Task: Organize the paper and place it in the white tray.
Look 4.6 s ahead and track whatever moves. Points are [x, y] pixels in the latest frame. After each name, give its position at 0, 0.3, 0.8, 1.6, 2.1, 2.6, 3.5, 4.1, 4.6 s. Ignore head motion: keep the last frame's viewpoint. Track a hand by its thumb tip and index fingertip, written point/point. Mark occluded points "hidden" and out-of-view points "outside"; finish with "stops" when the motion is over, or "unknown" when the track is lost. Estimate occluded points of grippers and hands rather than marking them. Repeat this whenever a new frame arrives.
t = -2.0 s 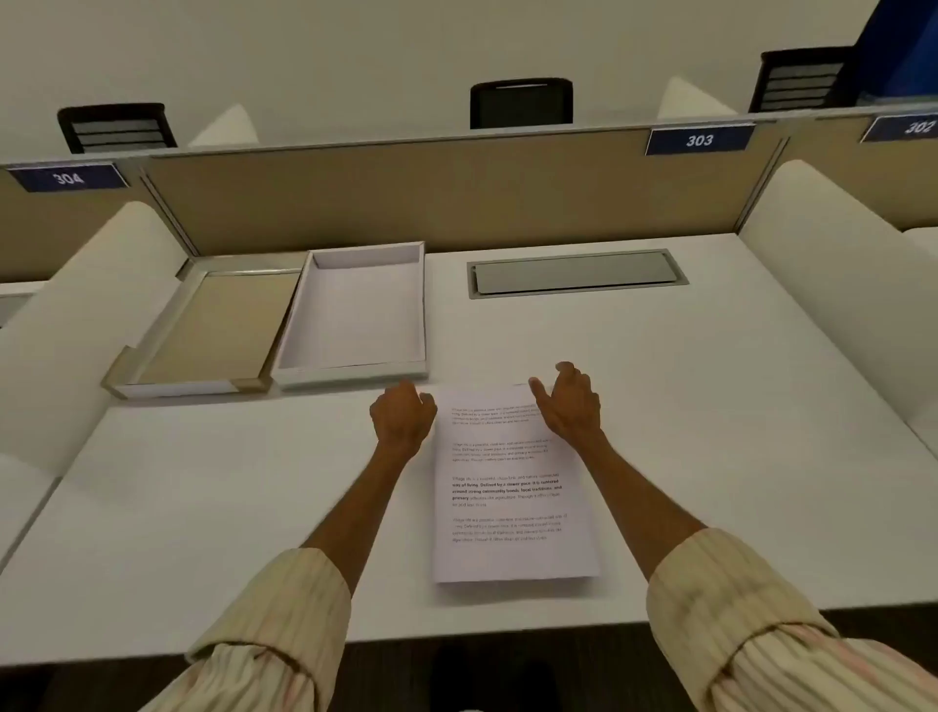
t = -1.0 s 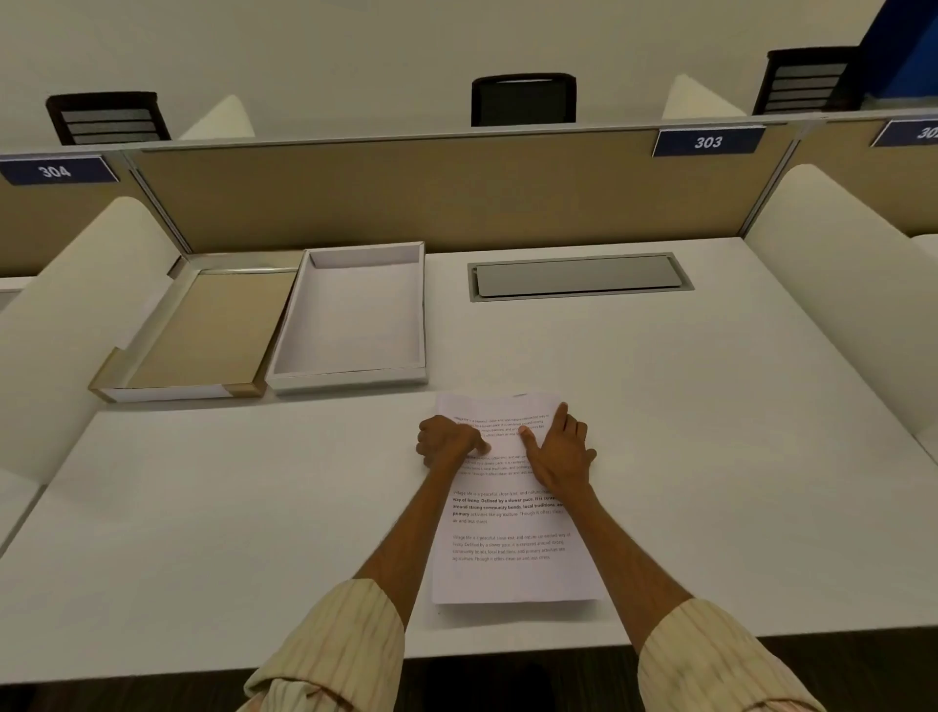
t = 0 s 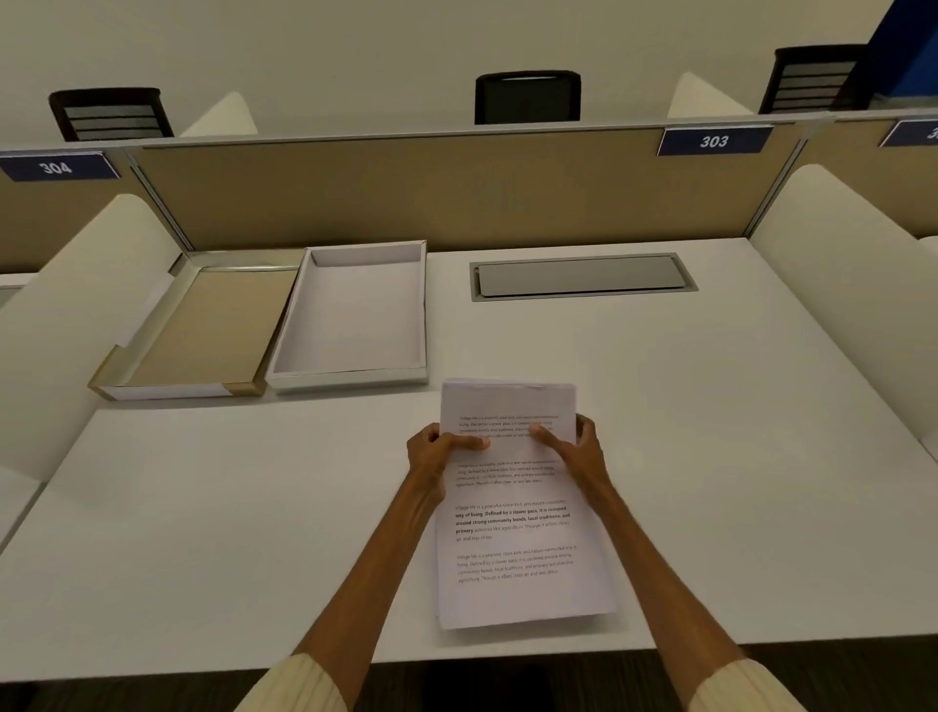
stack of printed paper: [517, 496] [521, 445] [514, 425] [516, 438] [513, 450] [519, 454] [359, 357] [270, 244] [275, 239]
left hand: [493, 451]/[472, 438] [487, 419]/[469, 387] [474, 376]/[455, 349] [485, 380]/[470, 350] [480, 449]/[465, 416] [487, 445]/[460, 420] [367, 379]/[357, 372] [321, 299]/[311, 304] [325, 302]/[308, 305]
right hand: [531, 427]/[561, 419] [558, 390]/[563, 383] [564, 373]/[565, 355] [543, 401]/[552, 368] [532, 445]/[540, 415] [530, 439]/[541, 419] [446, 354]/[448, 360] [379, 284]/[388, 292] [380, 292]/[390, 302]

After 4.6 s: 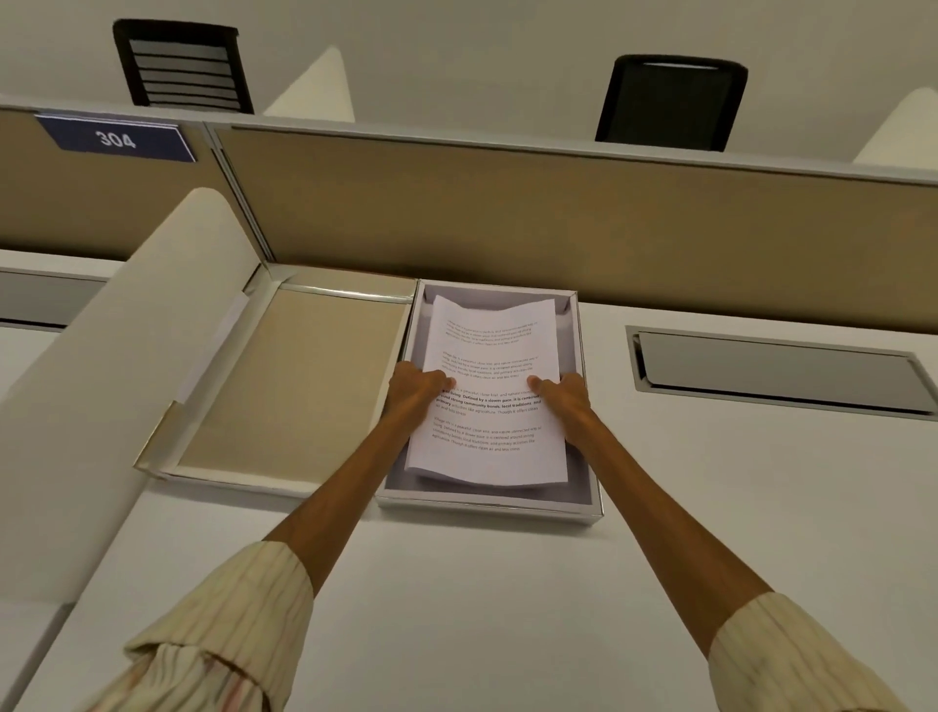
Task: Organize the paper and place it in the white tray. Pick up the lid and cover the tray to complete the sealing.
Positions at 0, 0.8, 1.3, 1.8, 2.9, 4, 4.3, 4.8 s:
stack of printed paper: [490, 389] [509, 392] [372, 705] stops
gold and white box lid: [289, 380] [289, 380] [289, 380] [289, 380] [301, 384] [373, 320] [417, 322] [441, 342]
left hand: [453, 379]/[426, 376] [438, 395]/[420, 388] [443, 396]/[434, 393] [326, 429]/[316, 436] [285, 486]/[251, 498] [378, 467]/[297, 427] [409, 457]/[347, 418] [366, 440]/[360, 457]
right hand: [528, 376]/[534, 384] [531, 388]/[544, 401] [523, 394]/[545, 380] [453, 415]/[483, 385] [341, 499]/[339, 496] [356, 331]/[370, 312] [380, 322]/[436, 295] [463, 360]/[503, 339]

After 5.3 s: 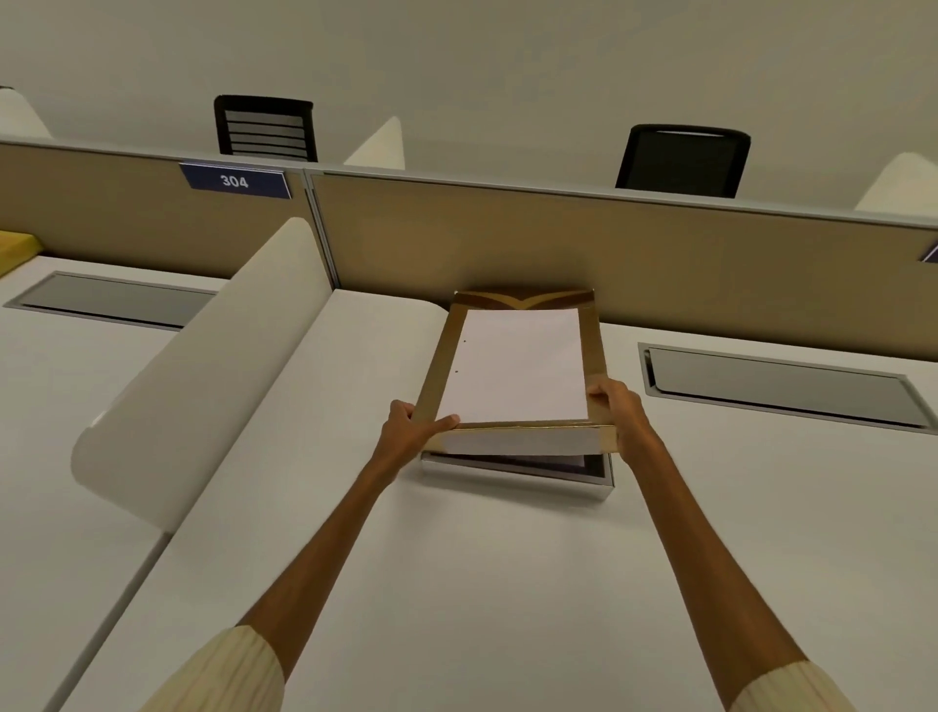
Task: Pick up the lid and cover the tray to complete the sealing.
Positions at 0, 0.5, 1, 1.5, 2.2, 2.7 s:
gold and white box lid: [517, 366] [523, 381] [523, 392] [522, 392] [519, 397] [520, 400]
left hand: [458, 416]/[421, 421] [442, 430]/[424, 428] [440, 458]/[426, 448] [437, 448]/[417, 430] [447, 338]/[443, 351] [447, 328]/[441, 347]
right hand: [595, 387]/[591, 392] [604, 422]/[597, 419] [594, 439]/[609, 432] [602, 444]/[619, 432] [605, 339]/[600, 352] [600, 339]/[601, 357]

